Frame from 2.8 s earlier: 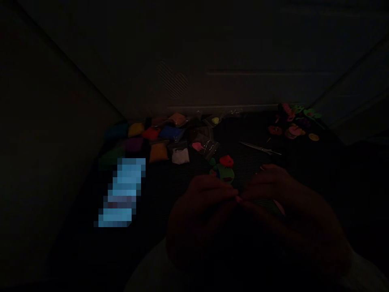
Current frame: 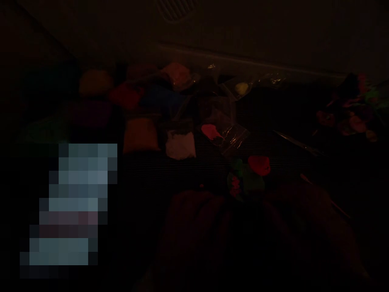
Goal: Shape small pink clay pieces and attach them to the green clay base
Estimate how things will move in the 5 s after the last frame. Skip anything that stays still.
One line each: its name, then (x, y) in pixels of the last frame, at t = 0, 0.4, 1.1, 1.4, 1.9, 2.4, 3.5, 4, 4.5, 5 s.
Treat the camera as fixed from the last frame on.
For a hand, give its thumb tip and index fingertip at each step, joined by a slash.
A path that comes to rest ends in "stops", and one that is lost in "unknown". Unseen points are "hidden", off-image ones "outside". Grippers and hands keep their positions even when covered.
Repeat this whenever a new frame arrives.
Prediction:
left hand: (218, 214)/(230, 204) (231, 207)/(228, 194) (232, 201)/(230, 191) (233, 200)/(230, 190) (234, 200)/(230, 189) (233, 200)/(230, 189) (230, 200)/(228, 186) (219, 200)/(228, 178) (234, 196)/(233, 178) (248, 190)/(237, 183)

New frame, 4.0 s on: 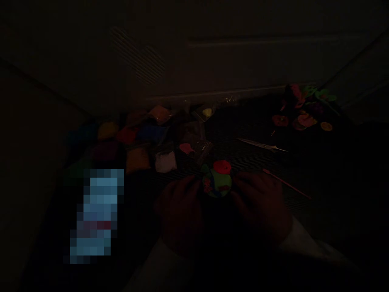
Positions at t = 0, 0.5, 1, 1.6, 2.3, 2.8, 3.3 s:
green clay base with red-roofed house: (217, 181) (218, 179) (220, 180) (220, 180) (225, 179) (234, 191) (254, 220)
thin pink sculpting stick: (286, 183) (286, 183) (286, 183) (286, 183) (288, 177) (289, 173) (319, 199)
flat pink plastic clay knife: hidden hidden hidden (267, 188) (269, 196) (268, 200) hidden
left hand: (194, 198)/(201, 182) (201, 193)/(203, 181) (208, 187)/(205, 184) (210, 189)/(206, 179) (211, 192)/(205, 179) (216, 212)/(208, 190) (228, 250)/(222, 210)
right hand: (235, 193)/(232, 180) (241, 189)/(232, 178) (242, 187)/(232, 178) (276, 183)/(273, 174) (282, 188)/(276, 179) (296, 183)/(290, 176) (297, 220)/(277, 214)

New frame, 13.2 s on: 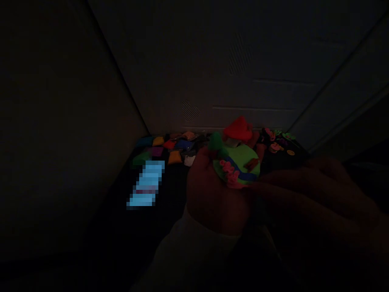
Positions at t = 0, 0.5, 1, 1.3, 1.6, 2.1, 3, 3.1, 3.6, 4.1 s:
green clay base with red-roofed house: hidden (237, 163) (238, 164) (229, 165) (214, 173) (229, 179) (229, 182) (228, 183) (226, 181) (228, 177)
thin pink sculpting stick: (252, 186) (248, 191) (250, 190) (268, 179) (262, 171) (258, 174) (268, 177) (269, 177) (278, 180) (278, 180)
right hand: (271, 210)/(257, 187) (277, 215)/(257, 192) (276, 215)/(260, 192) (290, 195)/(278, 178) (268, 173)/(264, 171) (267, 175)/(263, 172) (249, 174)/(245, 172) (245, 176)/(241, 176) (237, 177)/(235, 177) (238, 174)/(234, 174)

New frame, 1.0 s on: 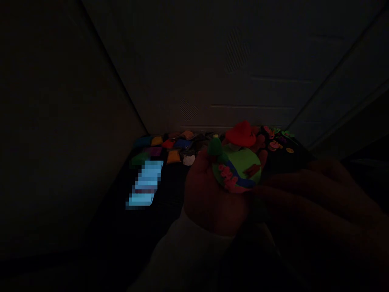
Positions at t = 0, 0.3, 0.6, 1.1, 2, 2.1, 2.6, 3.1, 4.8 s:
green clay base with red-roofed house: (237, 164) (228, 165) (212, 172) (227, 179) (227, 181) (227, 182) (224, 180) (227, 176) (230, 170)
thin pink sculpting stick: (249, 190) (267, 178) (261, 169) (257, 173) (266, 176) (267, 176) (276, 179) stops
bag of green clay: (139, 159) (139, 159) (139, 159) (139, 159) (139, 159) (139, 159) (139, 159) (139, 159) (131, 148)
left hand: (210, 141)/(236, 123) (209, 148)/(224, 133) (201, 161)/(211, 151) (215, 159)/(231, 151) (222, 166)/(232, 158) (222, 167)/(231, 159) (219, 167)/(227, 165) (212, 169)/(223, 166) (143, 153)/(138, 149)
right hand: (275, 215)/(259, 192) (289, 194)/(277, 178) (267, 172)/(263, 169) (266, 174)/(262, 171) (248, 173)/(244, 171) (244, 175)/(241, 175) (237, 175)/(234, 175) (237, 172)/(234, 173) (252, 169)/(250, 170)

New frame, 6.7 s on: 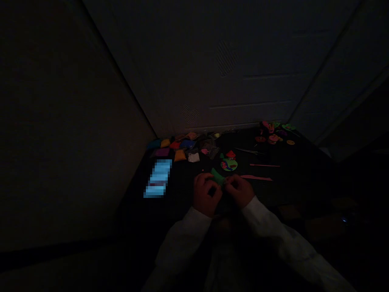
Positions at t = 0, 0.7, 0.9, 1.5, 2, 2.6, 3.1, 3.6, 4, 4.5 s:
bag of green clay: (218, 178) (217, 185) (217, 186) (215, 186) (215, 185) (215, 185) (216, 184) (215, 185) (201, 178) (201, 178)
left hand: (219, 187)/(218, 189) (220, 192)/(220, 180) (219, 192)/(219, 179) (220, 192)/(219, 180) (218, 189)/(218, 178) (218, 190)/(219, 179) (219, 190)/(218, 177) (219, 190)/(217, 178) (199, 174)/(203, 166) (201, 174)/(204, 174)
right hand: (226, 184)/(228, 185) (226, 188)/(223, 184) (225, 189)/(222, 184) (224, 189)/(222, 185) (223, 188)/(220, 185) (223, 191)/(221, 190) (233, 182)/(230, 178) (239, 173)/(238, 172) (237, 173)/(236, 173) (228, 183)/(227, 179)

